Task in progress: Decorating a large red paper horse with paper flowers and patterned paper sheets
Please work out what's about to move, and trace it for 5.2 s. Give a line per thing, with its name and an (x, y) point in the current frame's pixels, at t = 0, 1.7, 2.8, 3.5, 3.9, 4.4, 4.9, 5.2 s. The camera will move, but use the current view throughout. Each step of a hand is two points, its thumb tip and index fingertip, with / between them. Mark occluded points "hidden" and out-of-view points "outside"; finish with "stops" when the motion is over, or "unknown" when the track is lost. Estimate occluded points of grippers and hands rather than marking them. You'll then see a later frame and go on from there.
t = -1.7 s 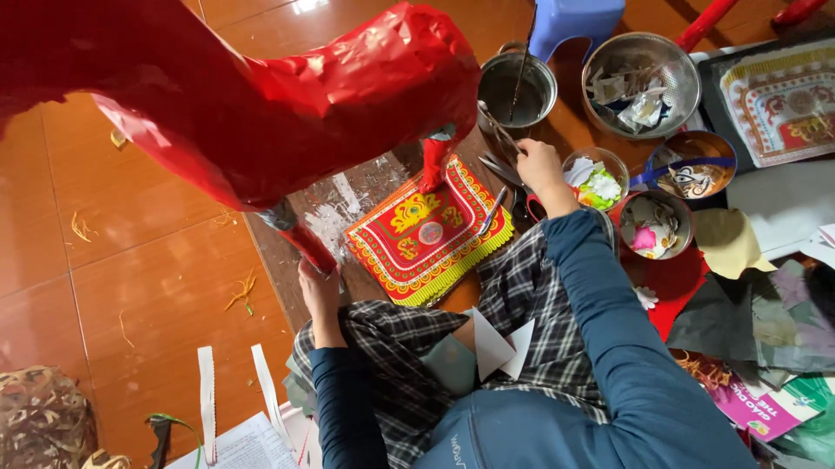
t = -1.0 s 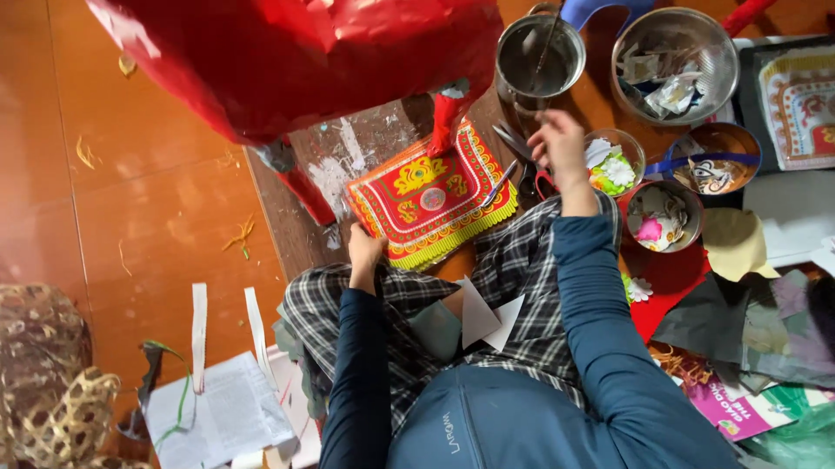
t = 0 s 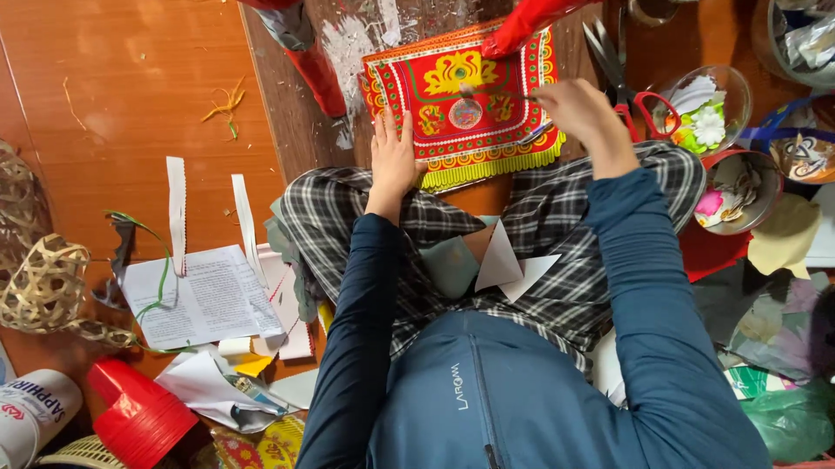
thin glue brush: (497, 92) hidden outside stops
red and yellow patterned paper sheet: (465, 112) (443, 107) stops
grey scalloped paper cutout: hidden hidden (216, 280) (432, 131) (427, 125) (446, 118) (447, 121) (442, 128)
left hand: (423, 163)/(405, 111) (239, 241)/(234, 241) (203, 301)/(183, 303) (411, 114)/(414, 99) (407, 108)/(406, 97) (439, 85)/(442, 58) (453, 100)/(447, 65) (450, 110)/(443, 72)

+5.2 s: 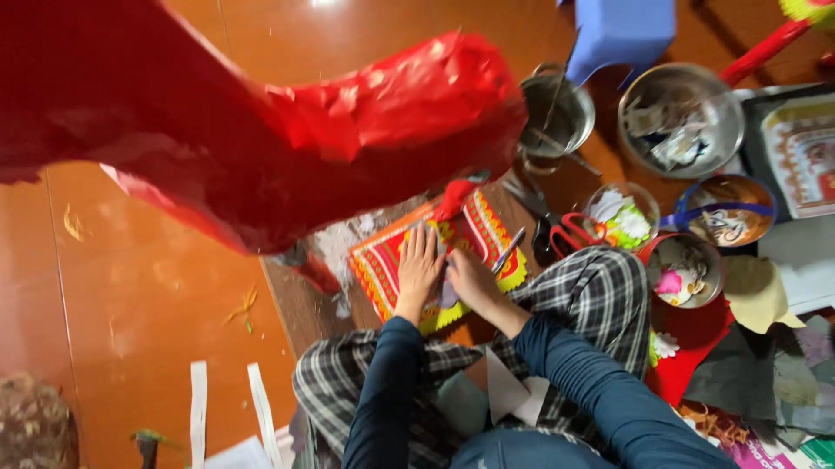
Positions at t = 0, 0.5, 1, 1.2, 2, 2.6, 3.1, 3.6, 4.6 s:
red and yellow patterned paper sheet: (438, 261) (438, 261) (438, 261) (438, 261) (445, 249) (433, 245) (427, 243) (420, 231) (447, 286)
grey scalloped paper cutout: (444, 271) (432, 247) (427, 232) (425, 240) (435, 243) (430, 241) (436, 239) (439, 224) (447, 284)
left hand: (447, 255)/(434, 228) (447, 255)/(433, 229) (443, 273)/(438, 245) (435, 287)/(435, 267) (394, 293)/(367, 274) (395, 265)/(388, 255) (390, 258)/(354, 246) (397, 256)/(400, 255) (396, 283)/(401, 294)
right hand: (448, 269)/(449, 261) (440, 294)/(445, 288) (439, 282)/(447, 278) (438, 266)/(443, 270) (439, 249)/(427, 233) (412, 294)/(417, 296) (418, 290)/(427, 289) (428, 271)/(435, 276) (452, 215)/(474, 193)

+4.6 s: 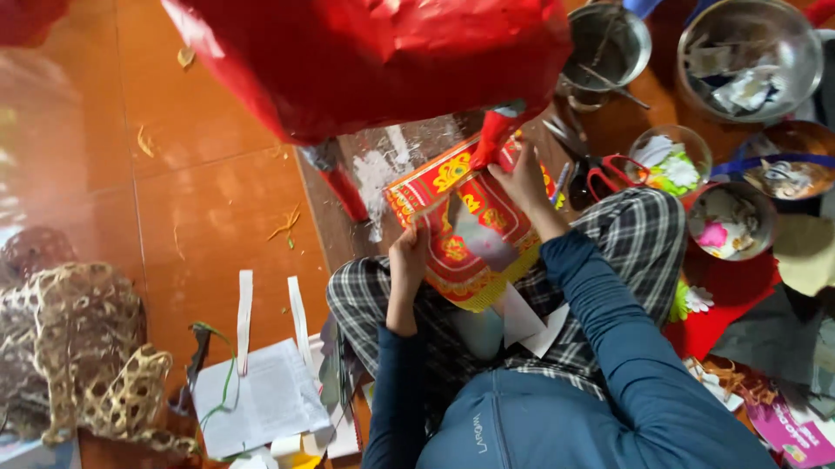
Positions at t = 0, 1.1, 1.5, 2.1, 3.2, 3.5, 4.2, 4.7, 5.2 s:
red and yellow patterned paper sheet: (478, 237) (445, 208) (430, 227) (463, 161) (454, 82) (451, 79) (450, 80) (446, 79) (449, 119)
grey scalloped paper cutout: (478, 234) (419, 216) (411, 241) (463, 152) (455, 75) (462, 75) (468, 74) (463, 75) (447, 126)
left hand: (427, 228)/(431, 240) (380, 211)/(381, 206) (379, 246)/(396, 222) (339, 141)/(354, 160) (362, 99)/(358, 94) outside outside outside outside
right hand: (488, 167)/(513, 146) (484, 154)/(503, 127) (472, 187)/(464, 146) (563, 61)/(559, 72) (538, 18)/(543, 34) (536, 19)/(537, 29) (513, 45)/(523, 16) (525, 28)/(533, 1) (564, 60)/(564, 50)

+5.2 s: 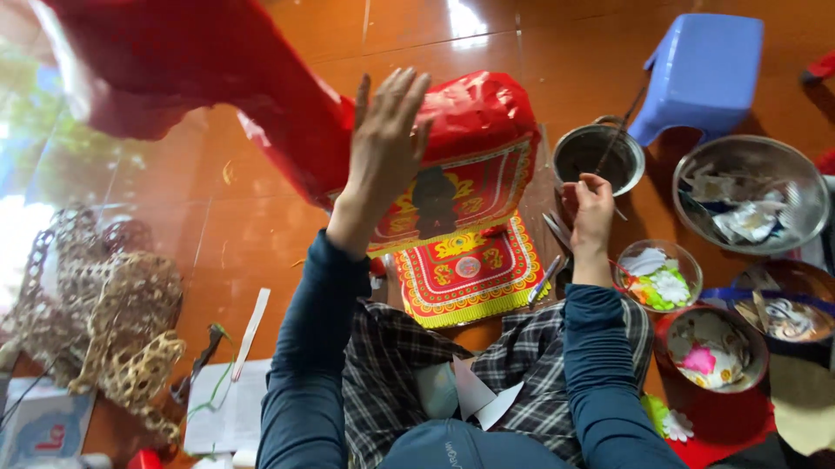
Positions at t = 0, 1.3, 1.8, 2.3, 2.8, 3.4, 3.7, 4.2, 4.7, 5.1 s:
long white paper strip: hidden (270, 373) (306, 375) (270, 362) (240, 277) (244, 145) (252, 141) (252, 147) (252, 152) (276, 161)
left hand: (424, 122)/(419, 81) (249, 367)/(245, 366) (324, 347)/(311, 338) (269, 341)/(269, 339) (216, 207)/(197, 206) (200, 68)/(187, 77) (218, 71)/(177, 59) unknown
right hand: (581, 184)/(583, 175) (638, 206)/(629, 205) (600, 261)/(595, 266) (576, 266)/(575, 267) (562, 253)/(562, 254) (558, 259)/(557, 261) (558, 260)/(557, 261) (564, 260)/(561, 262) (567, 259)/(565, 261) (568, 257)/(567, 251)

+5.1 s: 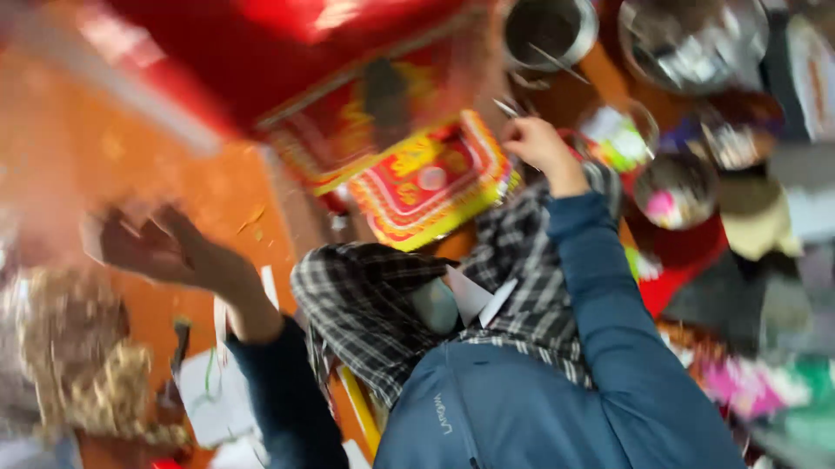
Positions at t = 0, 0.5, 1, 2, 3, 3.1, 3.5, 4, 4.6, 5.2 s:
small whitish paper scrap: hidden hidden hidden hidden (492, 152) (521, 98) (525, 44) (491, 99) (432, 190) (363, 268)
left hand: (162, 201)/(127, 201) (316, 244)/(315, 237) (328, 247)/(327, 242) (340, 242)/(340, 236) (388, 227)/(388, 227) (353, 238)/(353, 239) (345, 241)/(343, 241) (348, 240)/(346, 240) (400, 216)/(374, 191) (383, 263)/(369, 272)
right hand: (508, 150)/(506, 145) (591, 113)/(589, 120) (599, 140)/(614, 140) (643, 116)/(643, 126) (500, 143)/(499, 147) (536, 90)/(531, 89) (531, 43)/(531, 46) (520, 60)/(526, 61) (452, 180)/(449, 171) (383, 279)/(365, 268)

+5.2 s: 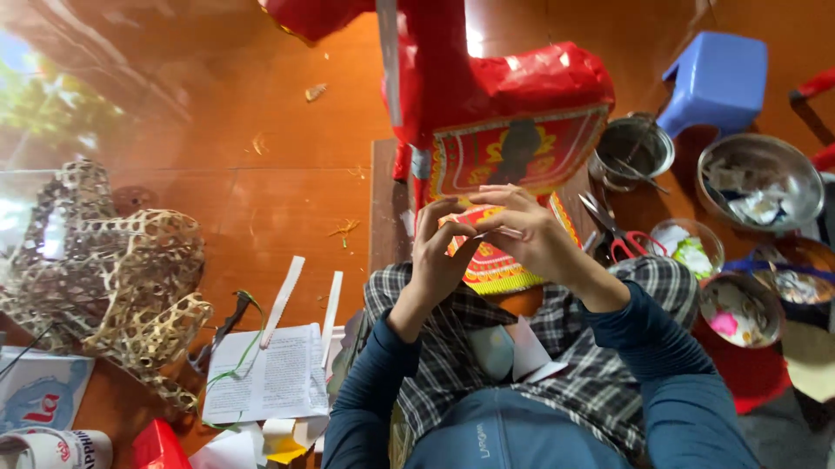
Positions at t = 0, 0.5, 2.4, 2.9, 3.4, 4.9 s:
small whitish paper scrap: (467, 229) (417, 31) hidden hidden hidden hidden
left hand: (482, 232)/(471, 233) (391, 101)/(350, 56) unknown
right hand: (479, 243)/(473, 226) (418, 38)/(441, 35) (488, 117)/(483, 111) (549, 256)/(546, 253) (581, 245)/(586, 243) (509, 269)/(500, 271)

